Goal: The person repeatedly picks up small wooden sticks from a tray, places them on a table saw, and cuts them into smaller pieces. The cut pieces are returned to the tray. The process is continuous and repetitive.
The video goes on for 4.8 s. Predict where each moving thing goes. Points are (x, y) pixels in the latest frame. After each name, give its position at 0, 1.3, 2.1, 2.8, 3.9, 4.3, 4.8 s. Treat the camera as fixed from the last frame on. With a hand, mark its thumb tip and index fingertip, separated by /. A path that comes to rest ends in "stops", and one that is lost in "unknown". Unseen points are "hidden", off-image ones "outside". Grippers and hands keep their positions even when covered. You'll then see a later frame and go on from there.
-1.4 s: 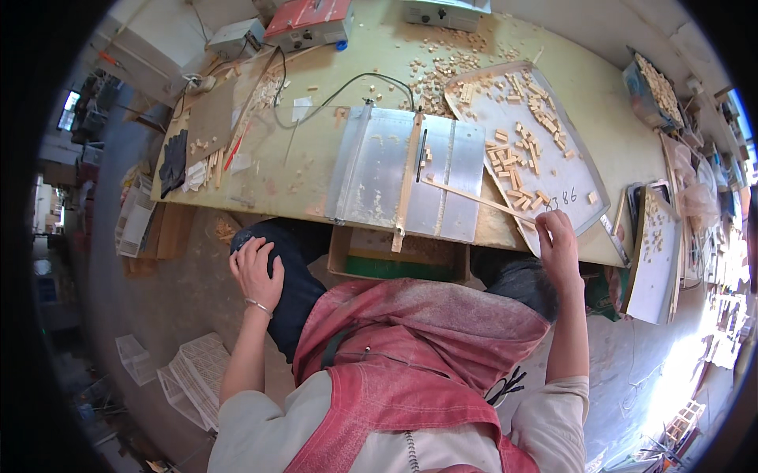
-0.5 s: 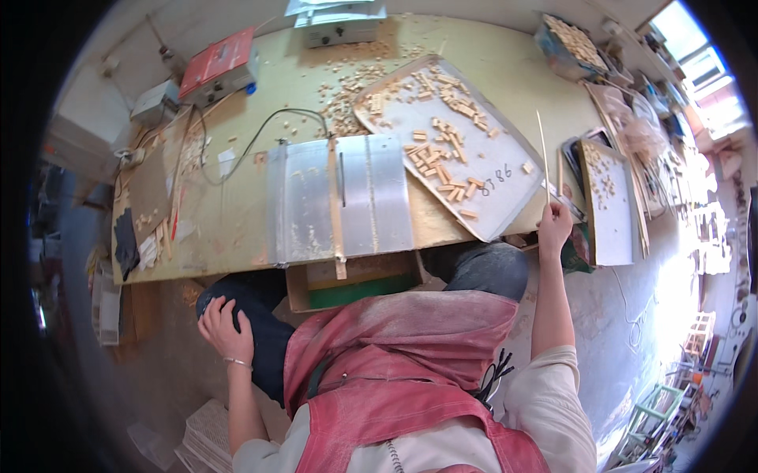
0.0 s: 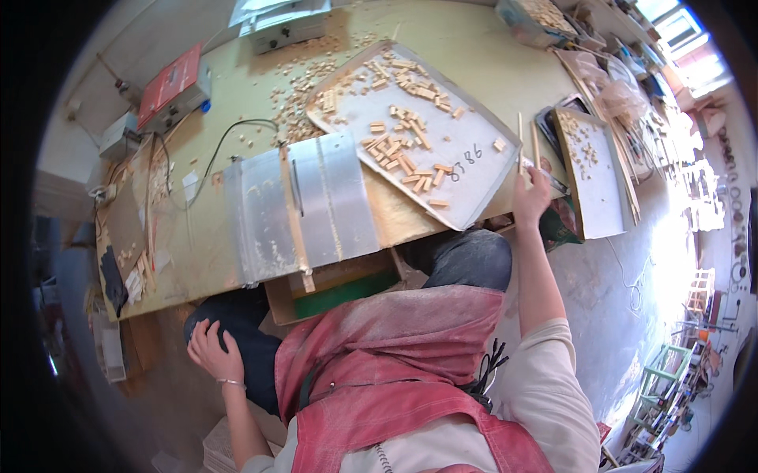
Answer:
bunch of short wooden sticks: hidden (452, 111) (424, 124) (423, 119) (466, 162) (466, 163) (350, 233)
right hand: (517, 177)/(526, 169) (452, 120)/(453, 114) (426, 134)/(427, 132) (424, 126)/(432, 127) (467, 175)/(472, 162) (464, 178)/(472, 156) (363, 245)/(355, 213)

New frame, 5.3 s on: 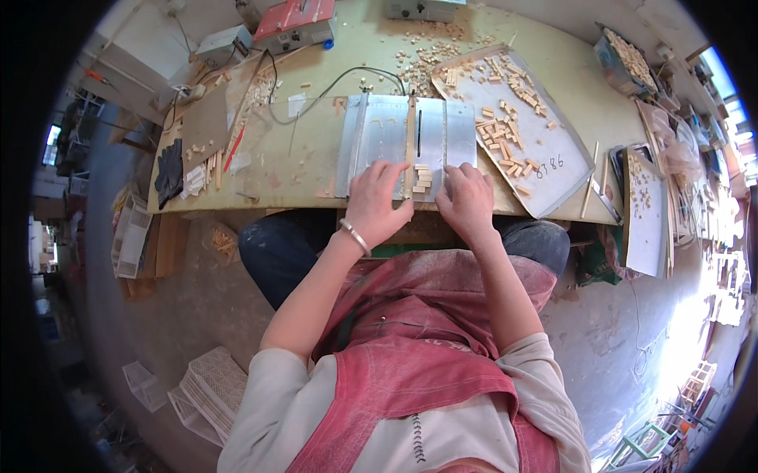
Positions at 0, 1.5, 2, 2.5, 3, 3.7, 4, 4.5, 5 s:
bunch of short wooden sticks: (422, 179) (418, 178) (419, 166) (420, 165) (421, 160) (420, 150) (421, 143) (422, 139) (420, 168)
left hand: (406, 202)/(405, 169) (415, 191)/(408, 164) (413, 181)/(411, 157) (413, 181)/(409, 156) (413, 176)/(410, 152) (413, 164)/(410, 141) (412, 158)/(410, 135) (413, 153)/(410, 129) (409, 187)/(408, 162)
right hand: (441, 189)/(444, 169) (426, 192)/(428, 170) (426, 180)/(429, 162) (427, 177)/(430, 160) (426, 174)/(428, 155) (429, 163)/(428, 146) (428, 155)/(428, 139) (430, 152)/(430, 133) (429, 181)/(430, 160)

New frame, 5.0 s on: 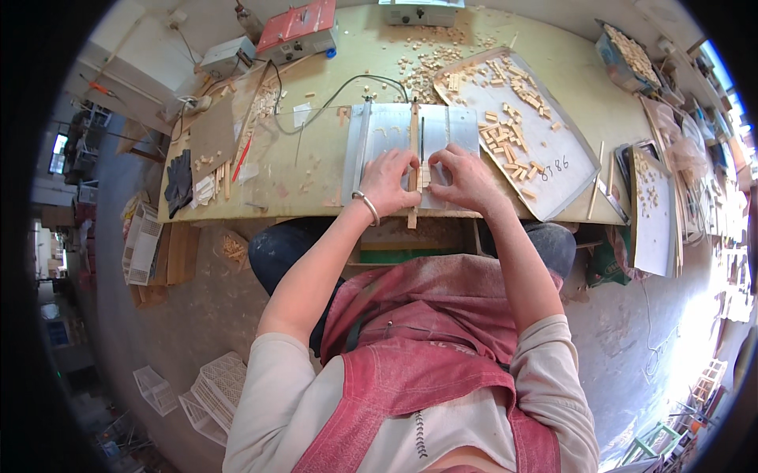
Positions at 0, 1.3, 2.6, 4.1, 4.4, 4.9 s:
bunch of short wooden sticks: (424, 175) (423, 203) (420, 179) (420, 164) (421, 158) (420, 152)
left hand: (414, 194)/(412, 169) (418, 217)/(416, 187) (416, 195)/(414, 169) (417, 180)/(412, 157) (416, 174)/(412, 150) (414, 166)/(411, 142)
right hand: (434, 188)/(434, 167) (439, 193)/(441, 172) (432, 193)/(430, 190) (546, 186)/(551, 173) (566, 188)/(572, 180) (570, 189)/(573, 183)

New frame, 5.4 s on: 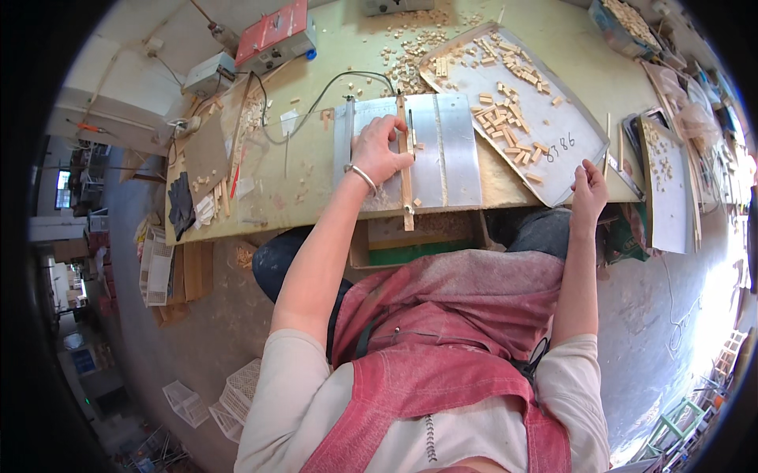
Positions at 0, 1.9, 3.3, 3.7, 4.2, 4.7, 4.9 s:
left hand: (409, 160)/(401, 135) (289, 230)/(283, 231) (255, 241)/(247, 234) stops
right hand: (578, 167)/(581, 160) (597, 173)/(596, 168) (557, 169)/(559, 163) (538, 160)/(537, 156) (526, 162)/(519, 152) (543, 167)/(537, 154) (551, 170)/(549, 159)

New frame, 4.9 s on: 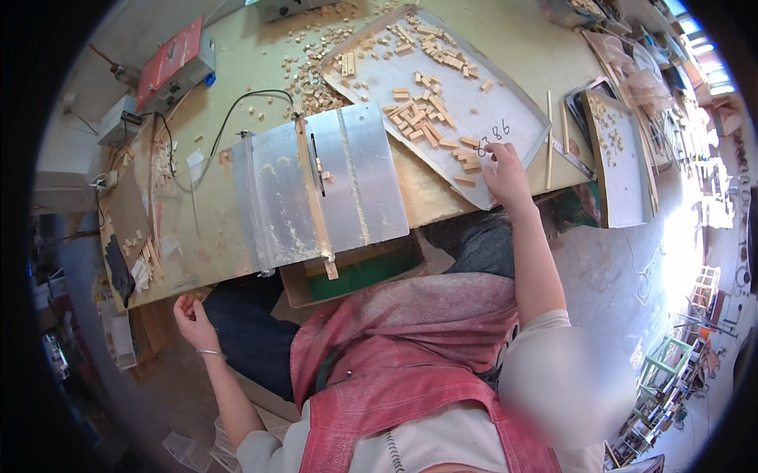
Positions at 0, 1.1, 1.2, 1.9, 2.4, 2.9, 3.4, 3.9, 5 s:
bunch of short wooden sticks: (468, 160) (466, 158) (465, 157) (474, 166) (442, 182) (343, 220) stops
left hand: (194, 300)/(185, 295) (194, 299)/(185, 293) (194, 299)/(185, 293) (195, 296)/(186, 292) (194, 296)/(184, 293) (314, 268)/(295, 239) (340, 241)/(327, 208) (342, 242)/(331, 216) (344, 237)/(329, 207)
right hand: (488, 166)/(484, 154) (474, 171)/(467, 145) (474, 171)/(466, 143) (476, 178)/(483, 157) (436, 194)/(449, 168) (367, 233)/(363, 201) (362, 214)/(345, 199) (380, 195)/(368, 178) (368, 237)/(360, 228)

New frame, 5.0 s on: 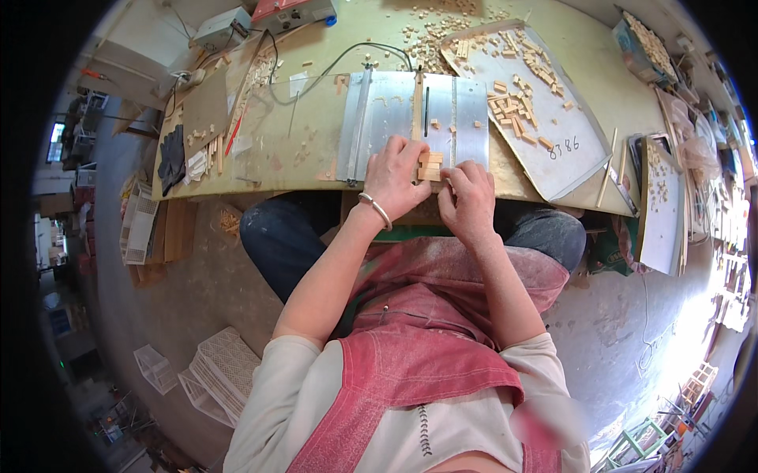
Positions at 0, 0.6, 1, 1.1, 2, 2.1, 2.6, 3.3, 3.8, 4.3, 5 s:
bunch of short wooden sticks: (430, 167) (430, 163) (431, 164) (430, 162) (430, 164) (431, 165) (429, 167) (430, 166) (430, 166) (427, 157) (428, 138)
left hand: (426, 181)/(422, 151) (425, 175)/(421, 151) (423, 166)/(419, 158) (424, 163)/(420, 156) (422, 180)/(420, 141) (423, 180)/(423, 145) (420, 182)/(422, 151) (422, 183)/(423, 151) (423, 183)/(421, 151) (417, 173)/(415, 143) (418, 151)/(417, 127)
right hand: (448, 186)/(444, 175) (438, 174)/(436, 168) (439, 173)/(438, 164) (436, 172)/(435, 160) (443, 154)/(437, 149) (444, 156)/(439, 150) (452, 177)/(447, 164) (450, 197)/(444, 177) (440, 186)/(442, 158) (440, 171)/(435, 152) (440, 152)/(435, 129)

